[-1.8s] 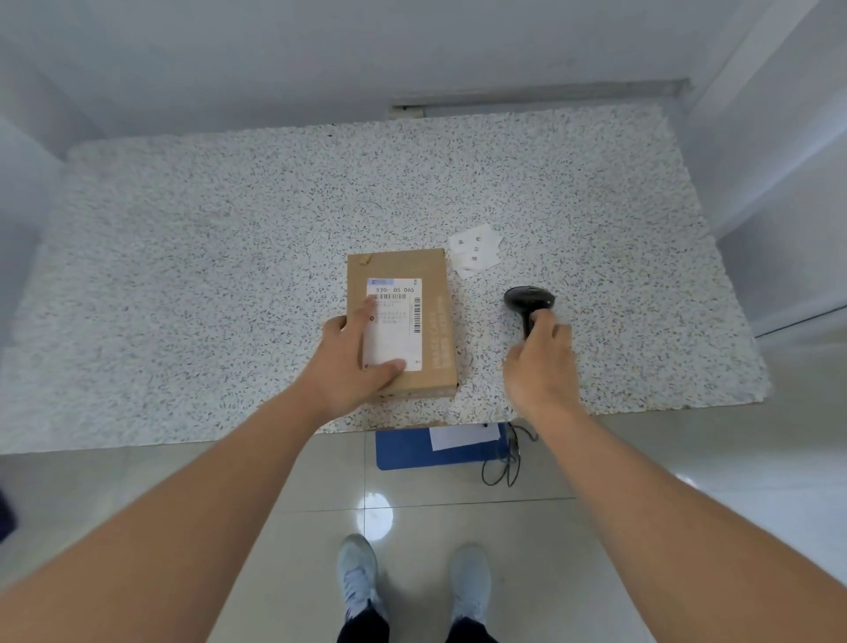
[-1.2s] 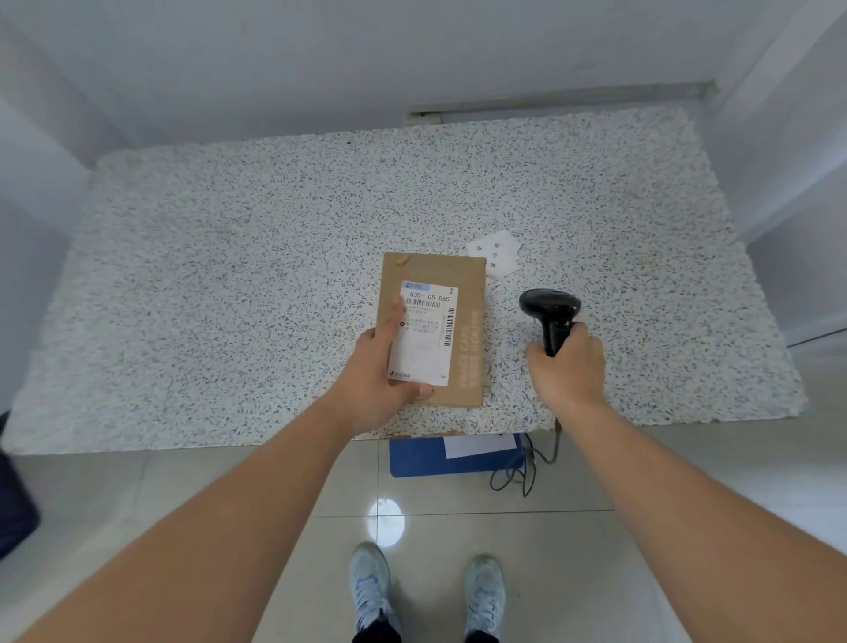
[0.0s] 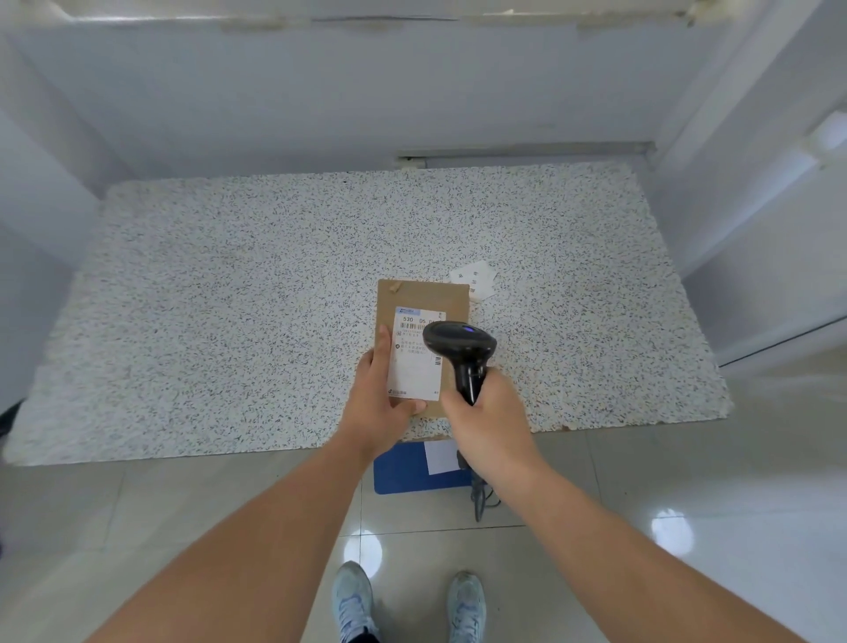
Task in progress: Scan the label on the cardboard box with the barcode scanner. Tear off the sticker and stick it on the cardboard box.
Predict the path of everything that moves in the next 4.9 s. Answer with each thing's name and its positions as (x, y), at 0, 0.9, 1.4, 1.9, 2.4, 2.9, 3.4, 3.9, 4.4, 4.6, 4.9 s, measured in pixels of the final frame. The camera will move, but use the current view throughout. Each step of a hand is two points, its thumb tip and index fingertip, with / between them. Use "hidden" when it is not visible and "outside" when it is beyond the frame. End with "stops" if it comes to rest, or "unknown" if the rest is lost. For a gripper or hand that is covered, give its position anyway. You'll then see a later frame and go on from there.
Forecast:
brown cardboard box with shipping label: (421, 347) (406, 348) (409, 343) (389, 339) stops
black handheld barcode scanner: (464, 366) (520, 342) (527, 337) (525, 329) (533, 345) stops
white sticker with printed characters: hidden hidden hidden hidden hidden (465, 275) (471, 245) (500, 181) (571, 103) (635, 67) outside
left hand: (415, 403)/(377, 325) (410, 396)/(367, 327) (452, 337)/(423, 286) (447, 323)/(435, 288) (451, 273)/(446, 266) (453, 272)/(451, 279) (467, 238)/(466, 243) (484, 182)/(489, 191) (560, 108)/(553, 125) (622, 68)/(616, 86) outside
right hand: (446, 389)/(457, 397) (517, 361)/(526, 351) (524, 349)/(535, 343) (517, 315)/(554, 304) (478, 286)/(482, 283) (471, 285)/(475, 282) (475, 242)/(472, 242) (504, 180)/(509, 162) (582, 93)/(572, 79) (649, 50)/(624, 41) outside

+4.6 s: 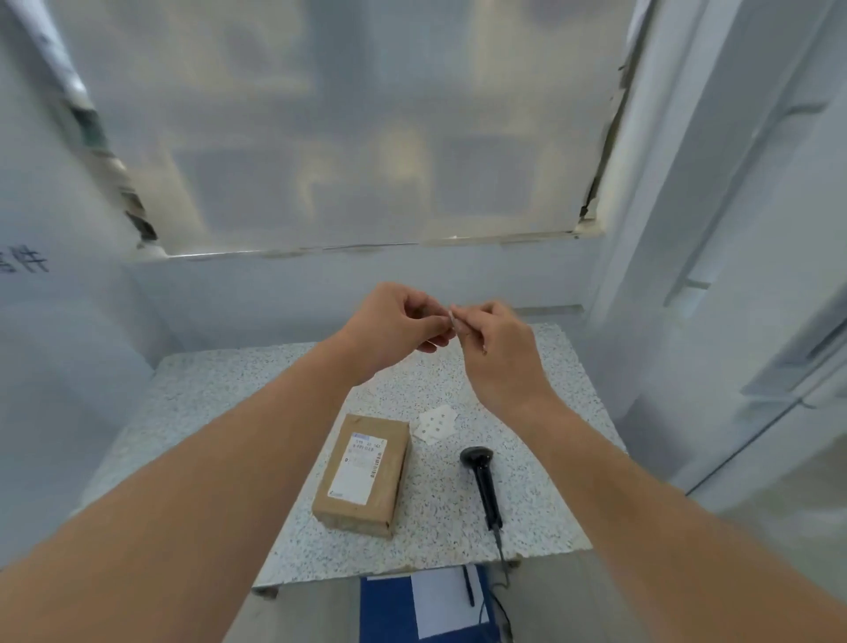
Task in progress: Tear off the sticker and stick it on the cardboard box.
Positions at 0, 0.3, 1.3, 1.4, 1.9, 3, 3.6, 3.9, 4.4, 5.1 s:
white sticker with printed characters: (454, 321) (474, 302) (464, 270) (462, 271) (460, 278) (367, 424) (375, 439) (374, 434) (372, 427) (366, 422)
translucent sticker backing paper: hidden hidden hidden hidden hidden (328, 422) hidden hidden hidden (290, 458)
left hand: (446, 323)/(448, 328) (465, 305)/(467, 311) (455, 273)/(451, 278) (452, 276)/(449, 280) (447, 278)/(444, 284) (303, 413)/(290, 433) (330, 435)/(322, 443) (370, 426)/(368, 436) (366, 424)/(367, 429) (350, 415)/(348, 417)
right hand: (455, 317)/(452, 308) (477, 302)/(468, 286) (466, 268)/(458, 247) (465, 271)/(455, 247) (455, 273)/(452, 276) (396, 430)/(389, 446) (387, 442)/(383, 449) (377, 432)/(378, 441) (376, 425)/(374, 431) (386, 429)/(385, 432)

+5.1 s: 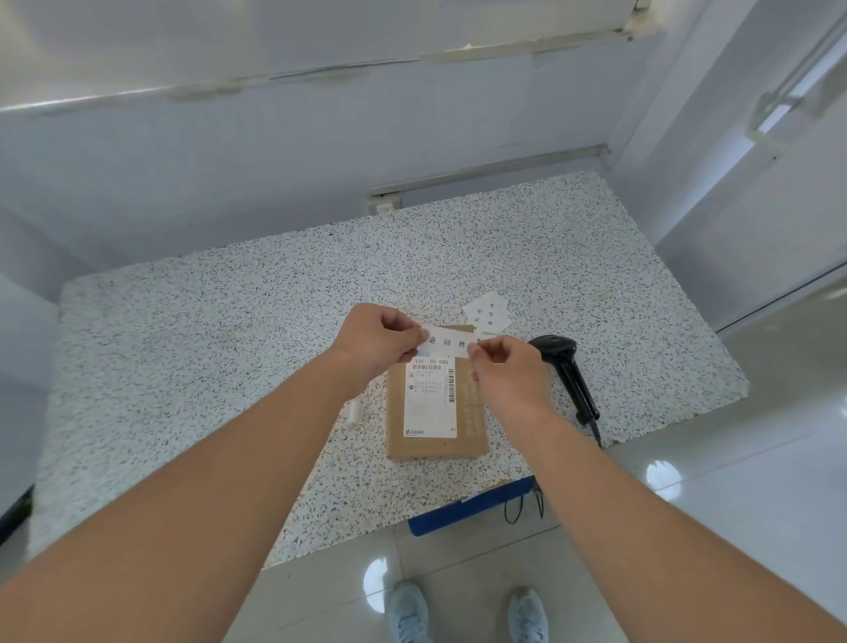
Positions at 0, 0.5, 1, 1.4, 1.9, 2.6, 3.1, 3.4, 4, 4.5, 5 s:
brown cardboard box with shipping label: (435, 394) (435, 394) (435, 394) (435, 394) (435, 394) (435, 394) (435, 394) (435, 394) (433, 390) (434, 391) (453, 371)
white sticker with printed characters: (447, 342) (440, 332) (439, 336) (439, 336) (439, 335) (435, 336) (437, 336) (438, 337) (440, 341) (441, 346) (466, 321)
left hand: (422, 337)/(421, 340) (420, 327)/(417, 329) (418, 332)/(415, 339) (419, 331)/(416, 338) (421, 335)/(413, 344) (412, 317)/(396, 333) (414, 339)/(399, 346) (408, 350)/(402, 351) (424, 411)/(420, 372) (429, 441)/(422, 397) (449, 445)/(437, 384)
right hand: (474, 346)/(474, 351) (466, 330)/(466, 335) (463, 333)/(462, 336) (463, 334)/(461, 338) (460, 332)/(467, 339) (458, 319)/(467, 330) (454, 337)/(466, 333) (469, 344)/(467, 335) (449, 410)/(458, 380) (442, 442)/(458, 390) (465, 444)/(487, 383)

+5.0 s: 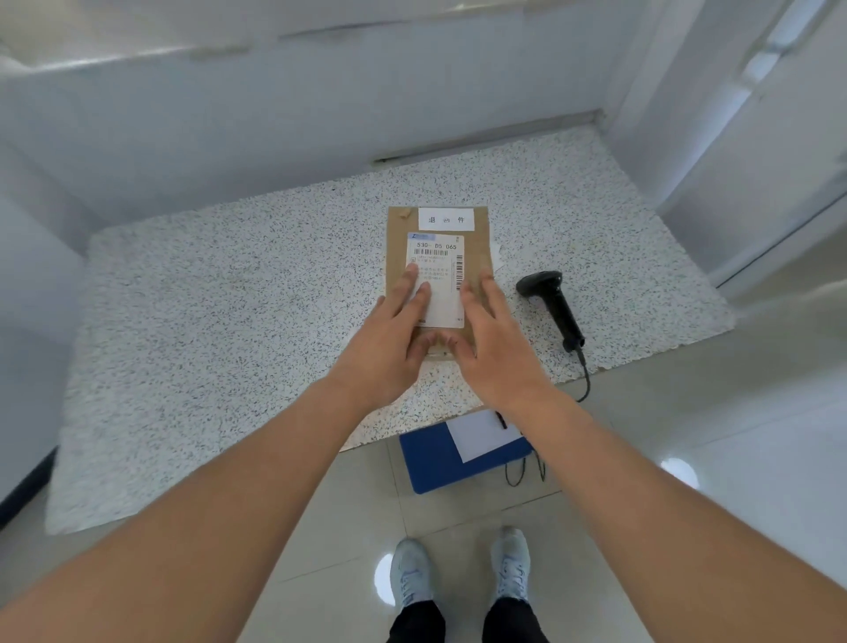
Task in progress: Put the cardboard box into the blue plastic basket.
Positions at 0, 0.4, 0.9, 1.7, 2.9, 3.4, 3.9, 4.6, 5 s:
brown cardboard box with shipping label: (438, 278) (481, 180) hidden hidden hidden hidden outside outside outside
white sticker with printed characters: (446, 219) (495, 35) hidden hidden hidden hidden outside outside outside
left hand: (432, 333)/(421, 282) (471, 288)/(450, 193) unknown
right hand: (445, 331)/(467, 280) (520, 278)/(533, 186) unknown

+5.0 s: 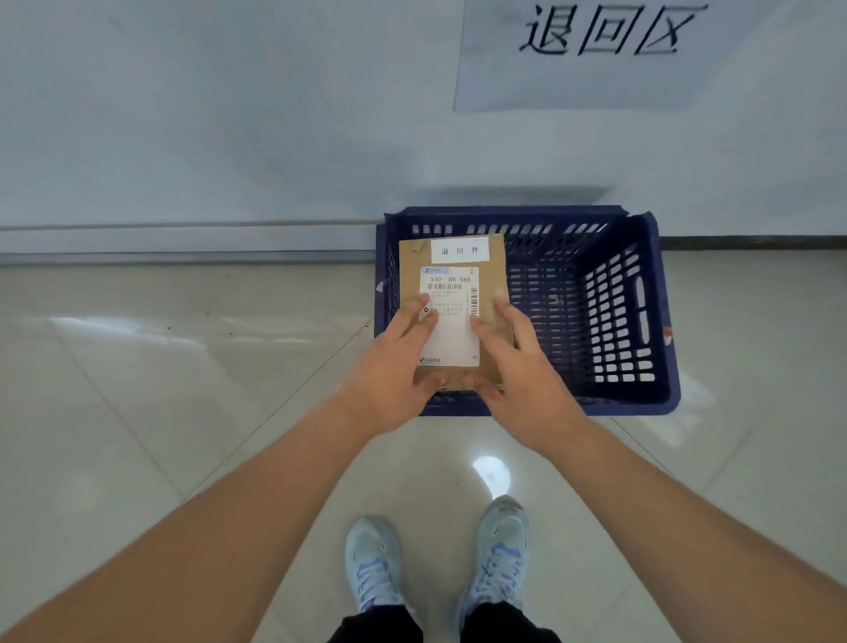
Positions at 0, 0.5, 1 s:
white sticker with printed characters: (459, 249) (456, 269) (456, 271)
left hand: (443, 374)/(430, 308) (444, 353)/(435, 304) (438, 348)/(435, 299)
right hand: (475, 379)/(477, 319) (464, 354)/(465, 303) (476, 355)/(459, 306)

